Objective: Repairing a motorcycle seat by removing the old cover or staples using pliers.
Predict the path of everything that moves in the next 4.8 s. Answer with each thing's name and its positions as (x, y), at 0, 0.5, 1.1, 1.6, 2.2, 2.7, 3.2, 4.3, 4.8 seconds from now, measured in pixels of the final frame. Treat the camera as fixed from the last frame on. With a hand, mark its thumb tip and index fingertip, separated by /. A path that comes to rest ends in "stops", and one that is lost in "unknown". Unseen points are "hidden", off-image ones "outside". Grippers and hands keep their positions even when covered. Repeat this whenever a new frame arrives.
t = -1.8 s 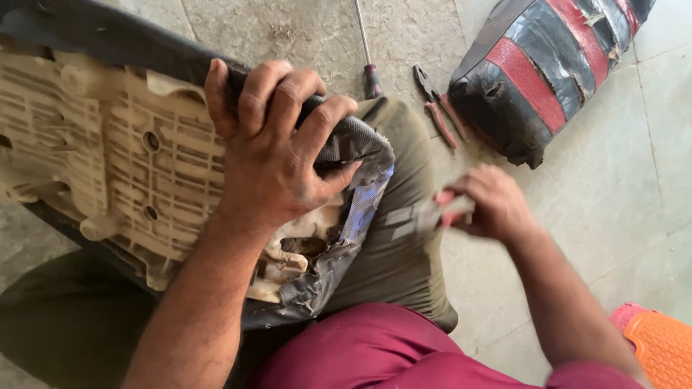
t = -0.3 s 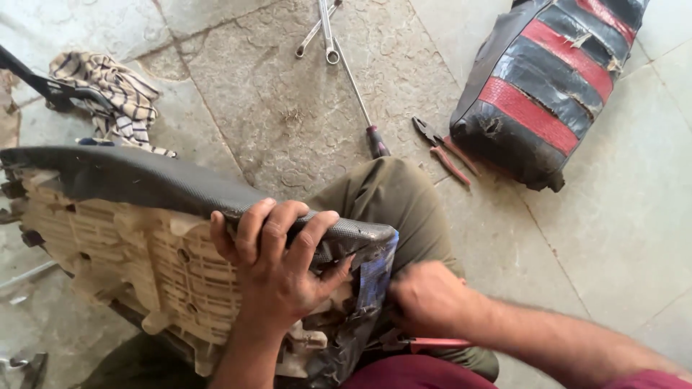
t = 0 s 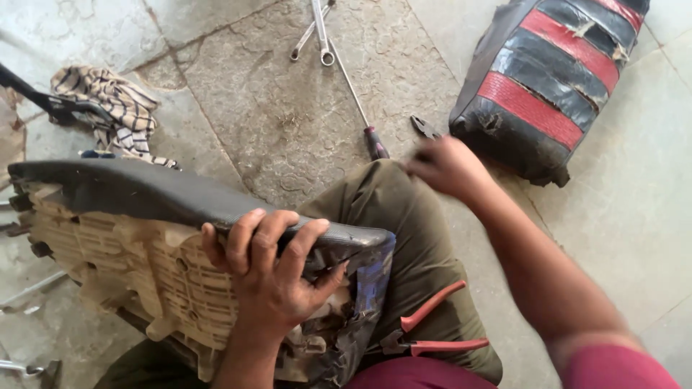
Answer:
motorcycle seat with beige plastic base: (195, 270) (211, 278) (204, 285) (201, 295) (192, 295) (200, 279) (184, 287) (179, 294) (177, 292)
pink-handled combination pliers: (427, 131) (427, 131) (427, 131) (427, 131) (427, 131) (427, 131) (439, 151) (430, 292) (436, 291)
left hand: (345, 257)/(321, 229) (348, 256)/(321, 228) (355, 240)/(325, 214) (347, 240)/(325, 210) (348, 238)/(324, 210) (352, 245)/(325, 217) (352, 240)/(327, 209) stops
right hand: (405, 168)/(414, 174) (310, 126)/(315, 119) (431, 327)/(426, 303) (430, 295)/(432, 283) (376, 251)/(387, 247) (424, 196)/(425, 198) (438, 175)/(456, 154) (466, 326)/(438, 283) (467, 320)/(461, 281)

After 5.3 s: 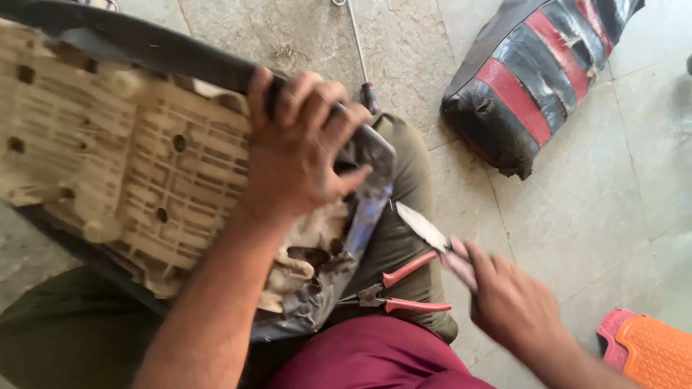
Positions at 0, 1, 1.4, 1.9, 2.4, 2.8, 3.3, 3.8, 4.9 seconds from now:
motorcycle seat with beige plastic base: (184, 168) (195, 162) (197, 166) (189, 158) (178, 157) (178, 152) (181, 153) (187, 155) (156, 147)
pink-handled combination pliers: (446, 249) (361, 66) (392, 48) (477, 185) (445, 213) (436, 214) (428, 230) (428, 230) (381, 65)
left hand: (370, 168)/(364, 120) (369, 180)/(358, 143) (369, 180)/(352, 145) (364, 165)/(356, 122) (367, 162)/(363, 107) (370, 160)/(365, 102) (369, 162)/(363, 109) (366, 170)/(361, 119) (347, 192)/(291, 68)
right hand: (472, 283)/(460, 242) (344, 83)/(361, 60) (371, 70)/(387, 45) (480, 229)/(465, 182) (470, 250)/(459, 200) (468, 247)/(459, 197) (450, 259)/(443, 240) (441, 281)/(434, 280) (370, 47)/(371, 46)

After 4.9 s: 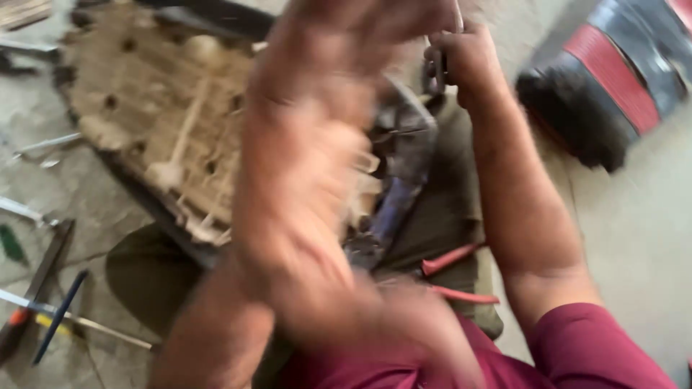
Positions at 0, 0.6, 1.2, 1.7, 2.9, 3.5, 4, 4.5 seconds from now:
motorcycle seat with beige plastic base: (227, 135) (227, 135) (266, 163) (255, 151) (238, 168) (252, 170) stops
pink-handled combination pliers: (439, 59) (405, 55) (375, 52) (377, 42) (488, 182) (482, 181) (492, 184) (506, 189)
left hand: (392, 190)/(340, 64) (368, 160)/(294, 36) (384, 109)/(361, 38) (379, 116)/(350, 72) (367, 147)/(360, 72) (371, 150)/(367, 60) unknown
right hand: (429, 42)/(431, 41) (390, 68)/(393, 68) (376, 62)/(380, 69) (368, 49)/(392, 41) (484, 207)/(489, 183) (473, 198)/(493, 177) unknown

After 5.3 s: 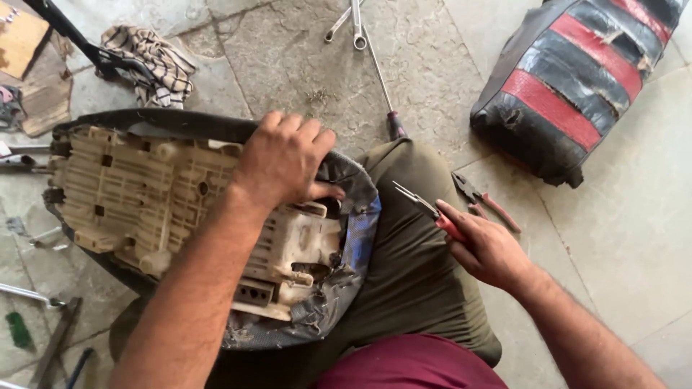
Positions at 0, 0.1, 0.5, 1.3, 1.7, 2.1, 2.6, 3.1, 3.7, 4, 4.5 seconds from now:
motorcycle seat with beige plastic base: (216, 221) (214, 225) (207, 239) (203, 381) (209, 371) (210, 373) (214, 374) (209, 376) (208, 377) (212, 380) (218, 378)
red-handled needle-nose pliers: (446, 223) (457, 228) (535, 240) (349, 216) (270, 220) (235, 207) (243, 212) (276, 214) (269, 210) (279, 218) (290, 225)
left hand: (345, 199)/(307, 147) (339, 194)/(295, 153) (236, 190)/(152, 149) (234, 269)/(161, 267) (243, 255)/(180, 252) (249, 256)/(189, 247) (249, 254)/(190, 245) (246, 253)/(188, 245) (267, 254)/(198, 231) (265, 251)/(203, 236) (262, 249)/(206, 240)
right hand: (455, 245)/(442, 203) (459, 249)/(447, 205) (496, 242)/(496, 206) (393, 225)/(380, 205) (360, 252)/(332, 230) (351, 242)/(322, 223) (350, 227)/(319, 216) (313, 220)/(318, 208) (309, 218)/(318, 203) (319, 227)/(319, 213) (304, 230)/(311, 216)

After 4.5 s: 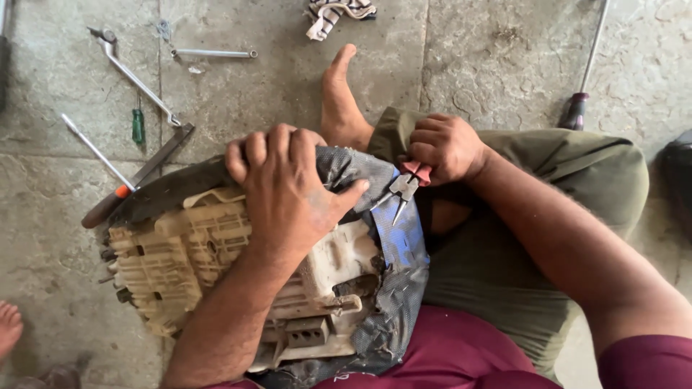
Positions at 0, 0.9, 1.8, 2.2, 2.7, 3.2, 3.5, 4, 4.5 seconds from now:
motorcycle seat with beige plastic base: (270, 270) (271, 265) (264, 284) (260, 290) (254, 286) (246, 289) stops
red-handled needle-nose pliers: (413, 177) (417, 119) (409, 110) stops
pink-handled combination pliers: (640, 274) (640, 274) (640, 274) (637, 262) (494, 272) (357, 278) (352, 280) (359, 286) (406, 238)
left hand: (364, 184)/(311, 148) (339, 194)/(295, 171) (352, 191)/(308, 166) (354, 193)/(307, 165) (357, 194)/(311, 166) (353, 193)/(308, 163) (353, 194)/(307, 164) (355, 193)/(308, 163) (351, 189)/(305, 164)
right hand: (405, 170)/(422, 159) (408, 122)/(425, 115) (627, 186)/(656, 175) (623, 256)/(636, 256) (557, 274)/(542, 225) (446, 251)/(443, 210) (454, 253)/(445, 208) (436, 255)/(434, 214) (447, 245)/(432, 226)

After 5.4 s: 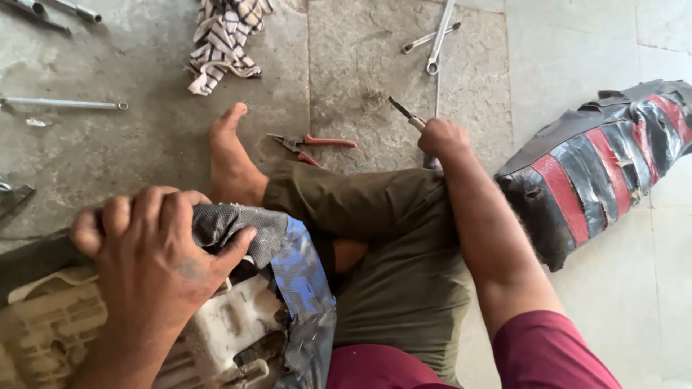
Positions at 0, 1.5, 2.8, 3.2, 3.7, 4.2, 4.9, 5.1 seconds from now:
motorcycle seat with beige plastic base: (162, 319) (145, 342) (150, 331) (144, 331) (155, 334) (167, 329) (179, 327) (180, 326)
red-handled needle-nose pliers: (306, 147) (306, 147) (348, 199) (337, 195) (306, 189) (302, 194) (313, 188) (304, 192)
pink-handled combination pliers: (416, 121) (297, 113) (294, 96) stops
left hand: (248, 229)/(188, 212) (252, 226)/(203, 206) (258, 239)/(240, 181) (259, 239)/(242, 181) (259, 241)/(243, 186) (262, 238)/(248, 186) (284, 249)/(285, 231) (284, 249)/(286, 228)
right hand: (422, 132)/(430, 135) (316, 134)/(311, 111) (354, 198)/(365, 184) (333, 187)/(355, 176) (298, 182)/(312, 167) (292, 195)/(301, 182) (301, 181)/(307, 167) (291, 195)/(301, 179)

